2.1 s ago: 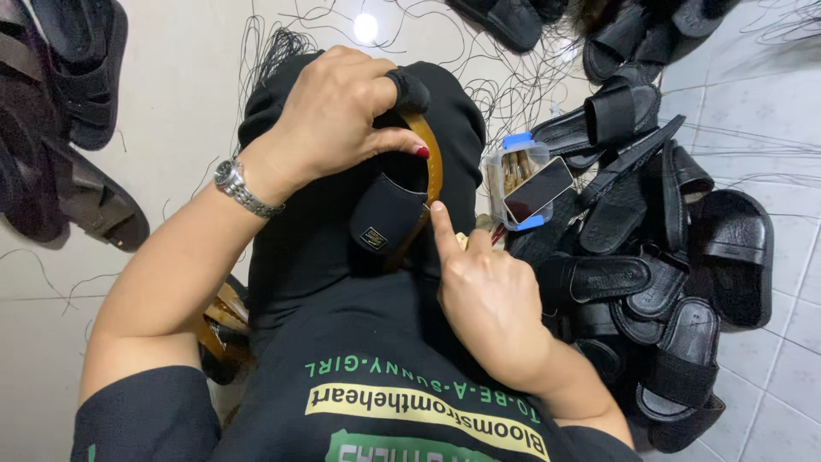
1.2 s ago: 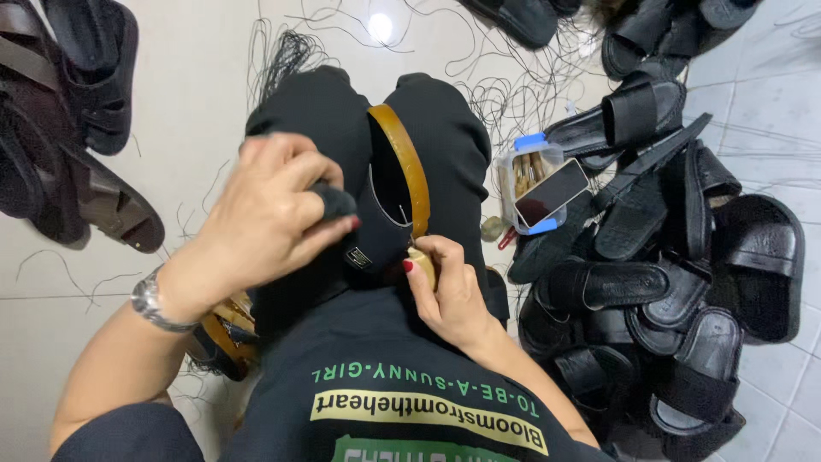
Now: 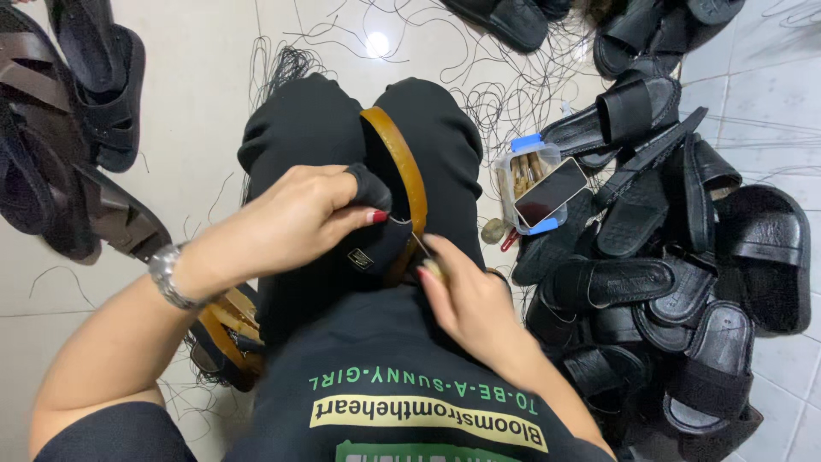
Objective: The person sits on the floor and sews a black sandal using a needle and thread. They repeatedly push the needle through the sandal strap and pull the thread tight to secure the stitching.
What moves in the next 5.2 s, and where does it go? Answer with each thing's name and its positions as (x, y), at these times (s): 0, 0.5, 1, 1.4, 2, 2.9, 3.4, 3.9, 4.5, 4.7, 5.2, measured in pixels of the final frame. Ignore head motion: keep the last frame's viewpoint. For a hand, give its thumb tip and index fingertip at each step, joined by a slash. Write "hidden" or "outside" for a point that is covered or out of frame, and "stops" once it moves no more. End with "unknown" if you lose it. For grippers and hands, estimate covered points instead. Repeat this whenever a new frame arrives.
wooden-handled sewing awl: (431, 264) (488, 259) (462, 243) (791, 261) (449, 258) (465, 240) (466, 236) (474, 244) (461, 241) (447, 238) (432, 238)
black sewing thread: (400, 222) (425, 237) (426, 231) (432, 239) (402, 237) (376, 214) (360, 200) (360, 200) (360, 200) (360, 200) (380, 208)
left hand: (377, 217)/(346, 221) (331, 189)/(344, 173) (321, 199)/(340, 179) (255, 188)/(286, 162) (350, 157)/(376, 160) (380, 188)/(364, 126) (397, 191)/(377, 141) (419, 191)/(375, 139) (418, 191)/(379, 137) (413, 191)/(367, 140) (371, 233)/(348, 201)
right hand: (431, 282)/(434, 243) (442, 265)/(457, 233) (462, 220)/(449, 220) (759, 241)/(793, 222) (411, 241)/(410, 251) (460, 259)/(424, 224) (462, 256)/(425, 219) (473, 270)/(436, 219) (454, 257)/(430, 222) (439, 253)/(422, 224) (434, 250)/(442, 236)

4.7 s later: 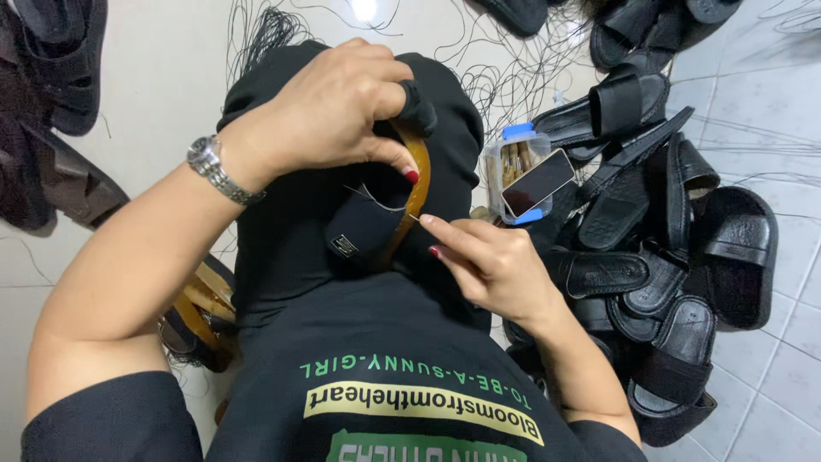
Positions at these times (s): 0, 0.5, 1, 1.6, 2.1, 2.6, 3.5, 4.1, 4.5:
wooden-handled sewing awl: (449, 234) (433, 232) (426, 248) (426, 248) (416, 244) (425, 244) (527, 256) (462, 267) (466, 254)
black sewing thread: (359, 191) (381, 201) (404, 210) (403, 221) (395, 221) (401, 224) (431, 246) (416, 253) (327, 201)
left hand: (414, 182)/(368, 124) (369, 225)/(346, 191) (386, 211)/(339, 225) (389, 227)/(344, 232) (376, 208)/(334, 212) (378, 214)/(376, 215) (375, 218)/(381, 207) (375, 215)/(369, 207) (64, 124)/(28, 101)
right hand: (438, 248)/(424, 218) (435, 245)/(443, 231) (421, 258)/(427, 235) (425, 260)/(429, 234) (415, 259)/(418, 231) (424, 260)/(428, 235) (487, 269)/(488, 261) (473, 259)/(450, 236) (816, 304)/outside

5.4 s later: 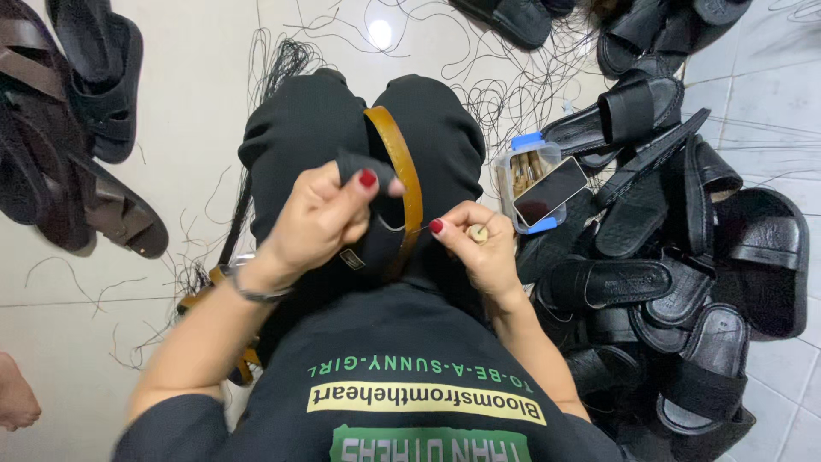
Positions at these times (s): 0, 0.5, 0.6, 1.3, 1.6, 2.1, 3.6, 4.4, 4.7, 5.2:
wooden-handled sewing awl: (477, 232) (495, 247) (463, 243) (468, 248) (460, 247) (420, 254) (468, 258) (796, 260) (462, 257) (457, 260)
black sewing thread: (421, 228) (332, 178) hidden hidden hidden (364, 204) (420, 236) (341, 202) (416, 243) (418, 236)
left hand: (367, 178)/(395, 186) (260, 133)/(253, 90) (347, 169)/(350, 124) (412, 185)/(398, 134) (422, 177)/(389, 133) (344, 196)/(317, 207) (361, 208)/(375, 191) (256, 172)/(233, 135) (331, 230)/(308, 243) (329, 243)/(309, 274)
right hand: (431, 224)/(435, 228) (465, 258)/(469, 217) (477, 259)/(458, 229) (472, 275)/(429, 221) (459, 276)/(433, 216) (415, 265)/(425, 235) (448, 252)/(454, 236) (746, 237)/(768, 235) (441, 252)/(445, 232) (428, 266)/(433, 225)

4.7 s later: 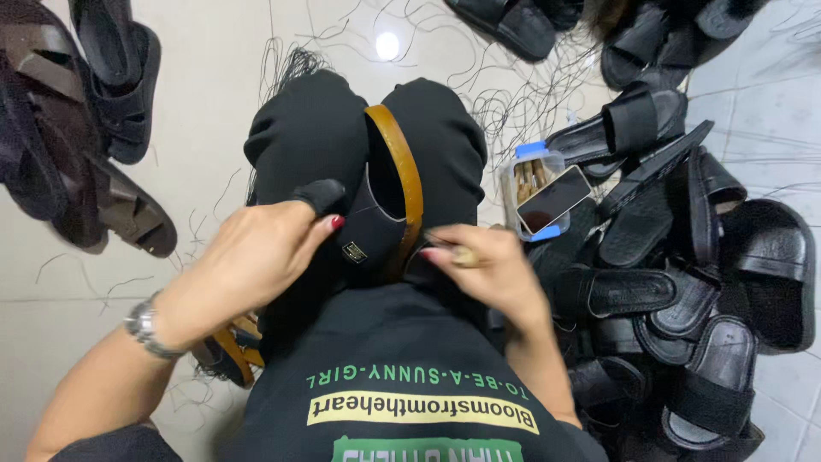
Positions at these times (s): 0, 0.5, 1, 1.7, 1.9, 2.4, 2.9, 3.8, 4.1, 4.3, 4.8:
black sandal with tan sole: (387, 195) (387, 195) (387, 195) (366, 188) (384, 191) (384, 191) (388, 196) (398, 198) (398, 197) (390, 187) (390, 181)
wooden-handled sewing awl: (462, 257) (457, 259) (460, 221) (374, 204) (475, 204) (460, 238) (464, 236) (433, 234) (421, 225) (421, 227) (416, 232)
black sewing thread: (417, 241) (419, 234) (412, 221) (410, 227) (409, 229) (386, 223) (364, 219) (364, 219) (364, 219) (369, 219) (382, 219)
left hand: (333, 226)/(311, 239) (331, 237)/(311, 266) (332, 147)/(355, 141) (365, 258)/(365, 258) (291, 278)/(290, 274) (365, 197)/(351, 124) (397, 203)/(394, 133) (426, 207)/(390, 146) (422, 200)/(387, 144) (408, 196)/(372, 150) (361, 242)/(375, 240)
right hand: (441, 252)/(446, 231) (428, 264)/(434, 224) (417, 201)/(422, 190) (366, 192)/(367, 123) (435, 210)/(433, 166) (455, 259)/(420, 225) (452, 259)/(420, 221) (435, 250)/(419, 221) (423, 242)/(415, 219) (418, 247)/(416, 221) (418, 249)/(420, 230)

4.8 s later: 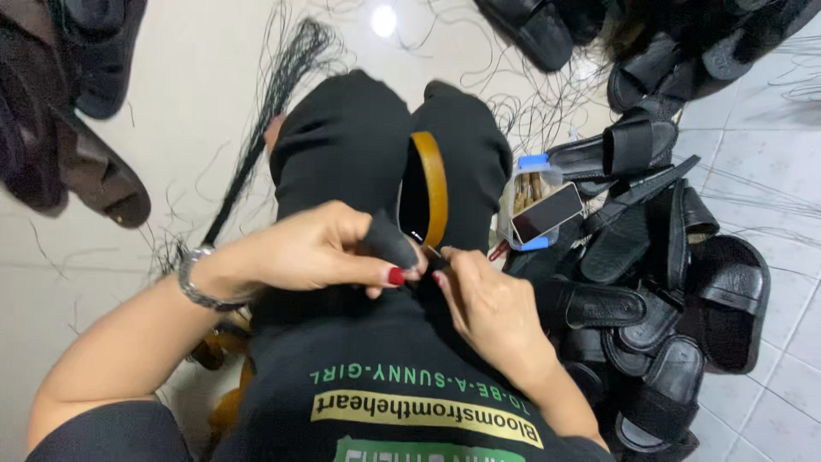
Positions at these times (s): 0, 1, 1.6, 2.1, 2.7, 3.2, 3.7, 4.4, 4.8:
wooden-handled sewing awl: (439, 255) (477, 304) (509, 311) (455, 280) (521, 278) (526, 296) (531, 258) (474, 261) (473, 252)
black sewing thread: (416, 246) (443, 261) (453, 268) (426, 252) (439, 248) (417, 250) (368, 238) (425, 248) (424, 239)
left hand: (397, 273)/(408, 269) (403, 225)/(411, 214) (413, 242)/(404, 239) (396, 239)/(401, 235) (365, 236)/(371, 224) (397, 248)/(376, 244) (372, 264)/(331, 248) (395, 190)/(419, 197) (400, 155)/(422, 155)
right hand: (440, 274)/(443, 254) (501, 317)/(480, 296) (482, 315)/(466, 313) (456, 276)/(441, 243) (492, 250)/(500, 220) (482, 313)/(479, 314) (498, 229)/(528, 201) (435, 247)/(435, 253) (436, 235)/(437, 242)

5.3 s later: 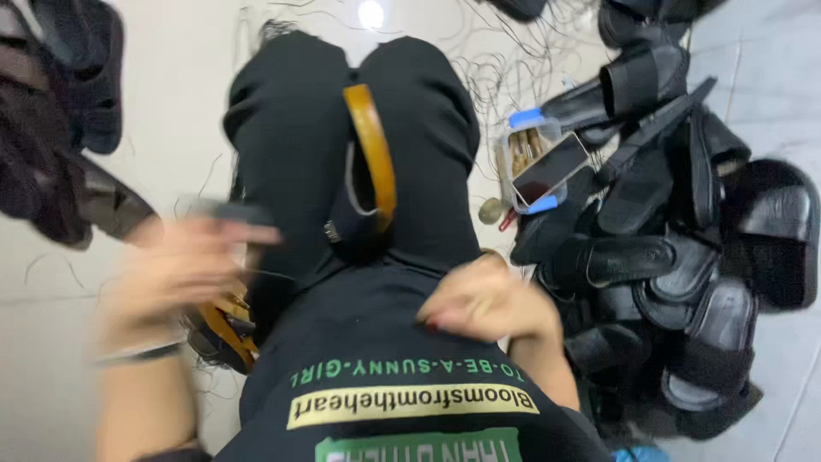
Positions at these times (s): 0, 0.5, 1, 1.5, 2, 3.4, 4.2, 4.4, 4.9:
black sandal with tan sole: (364, 173) (364, 173) (364, 173) (370, 166) (381, 161) (356, 138) stops
wooden-handled sewing awl: (472, 308) (499, 199) (488, 205) (425, 192) (415, 181) (397, 184) (405, 201) (404, 200) (437, 209)
black sewing thread: (276, 273) (299, 247) (325, 217) (356, 182) (356, 182) (352, 181) (373, 189) (379, 203) hidden
left hand: (148, 231)/(189, 226) (56, 268)/(59, 268) (259, 150)/(217, 139) (380, 149)/(359, 109) (406, 142)/(376, 97) (332, 204)/(295, 196) (347, 174)/(335, 184) (345, 194)/(330, 206) (317, 156)/(267, 167)
right hand: (440, 303)/(434, 301) (494, 215)/(495, 201) (496, 208)/(480, 199) (437, 213)/(406, 177) (439, 208)/(403, 168) (404, 204)/(390, 166) (403, 214)/(401, 195) (407, 215)/(400, 188) (437, 229)/(402, 188)

